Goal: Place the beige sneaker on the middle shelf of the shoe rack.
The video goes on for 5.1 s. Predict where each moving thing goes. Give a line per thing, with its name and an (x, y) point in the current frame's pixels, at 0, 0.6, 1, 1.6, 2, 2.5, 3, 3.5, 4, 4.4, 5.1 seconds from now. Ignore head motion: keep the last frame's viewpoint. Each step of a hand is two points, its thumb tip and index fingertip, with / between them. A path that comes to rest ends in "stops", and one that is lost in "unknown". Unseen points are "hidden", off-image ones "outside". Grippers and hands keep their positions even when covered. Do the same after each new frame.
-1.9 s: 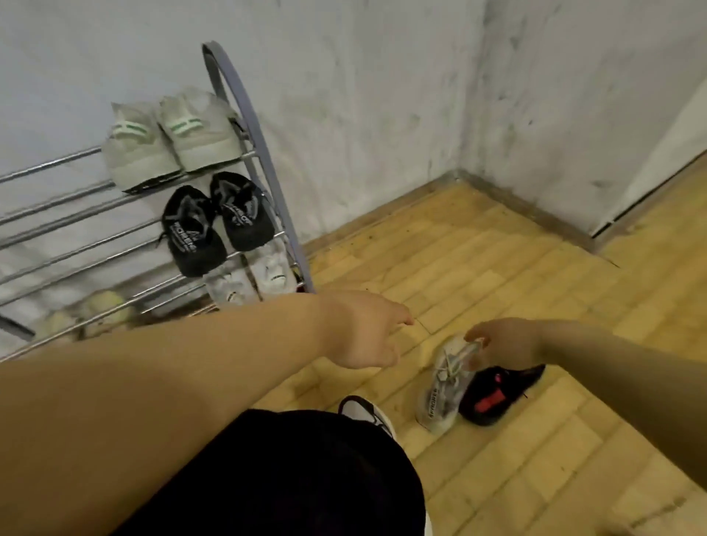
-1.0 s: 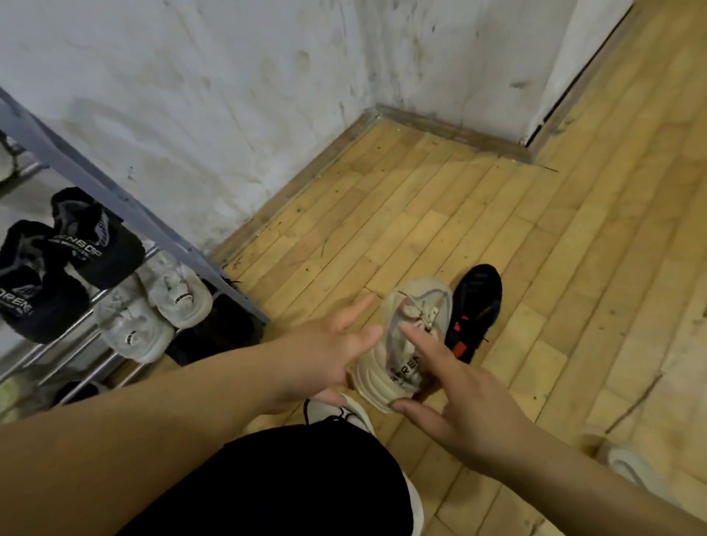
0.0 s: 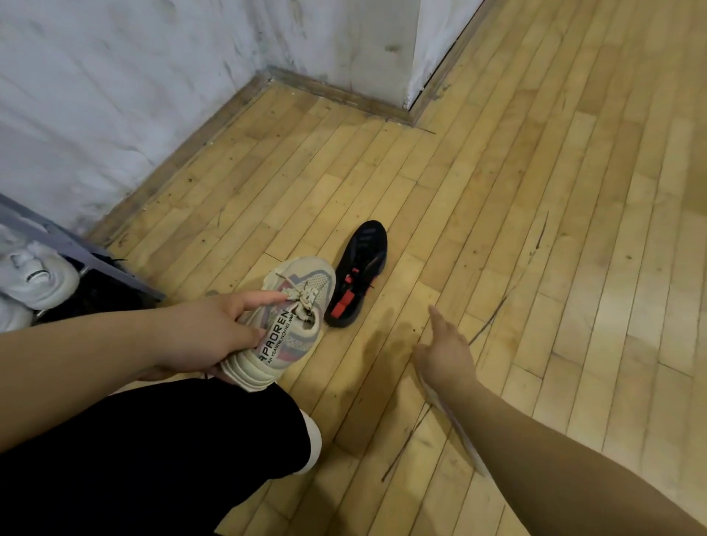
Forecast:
beige sneaker with pink and grey panels: (283, 322) (278, 319) (272, 314) (89, 152) hidden outside outside outside outside outside outside
beige sneaker with pink and grey panels: (451, 418) (414, 349) (391, 324) (187, 211) hidden hidden outside outside outside outside outside
left hand: (267, 333)/(294, 298) (257, 334)/(286, 297) (253, 327)/(279, 288) outside unknown
right hand: (419, 340)/(436, 304) (397, 356)/(443, 309) (375, 365)/(408, 331) (151, 317)/(227, 182) unknown

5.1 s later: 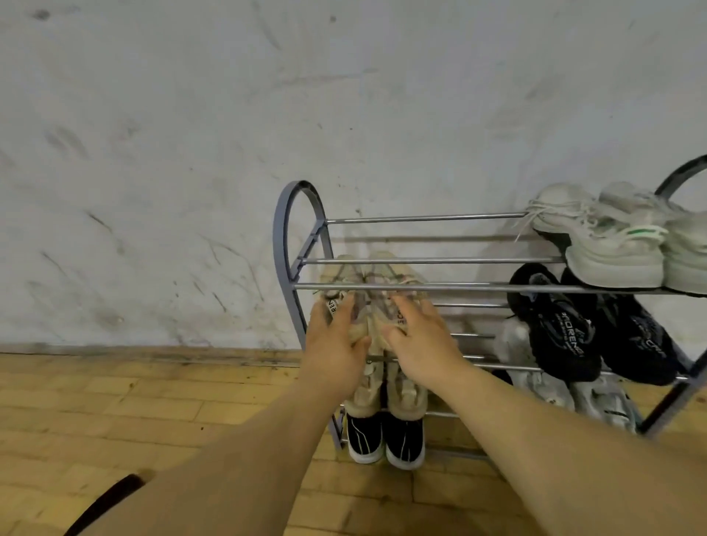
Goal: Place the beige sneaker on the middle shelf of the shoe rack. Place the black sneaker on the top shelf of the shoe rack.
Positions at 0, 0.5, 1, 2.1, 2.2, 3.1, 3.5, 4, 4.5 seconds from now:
beige sneaker with pink and grey panels: (342, 296) (342, 318) (353, 328) stops
beige sneaker with pink and grey panels: (394, 296) (390, 315) (396, 322) stops
black sneaker with red heel tab: (107, 501) (107, 501) (107, 501) (107, 501) (107, 501) (107, 501) (90, 522) outside outside
left hand: (367, 336)/(350, 292) (355, 374)/(344, 323) (558, 415)/(528, 335) outside outside outside outside outside outside
right hand: (385, 322)/(392, 290) (388, 348)/(395, 307) (568, 428)/(560, 357) outside outside outside outside outside outside

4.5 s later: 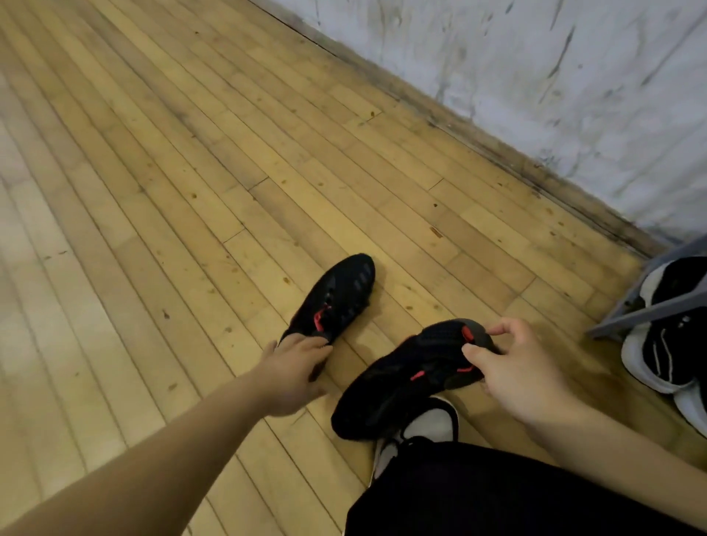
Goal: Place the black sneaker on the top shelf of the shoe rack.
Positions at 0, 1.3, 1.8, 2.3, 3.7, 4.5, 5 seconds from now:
black sneaker with red heel tab: (330, 306) hidden hidden hidden hidden outside hidden

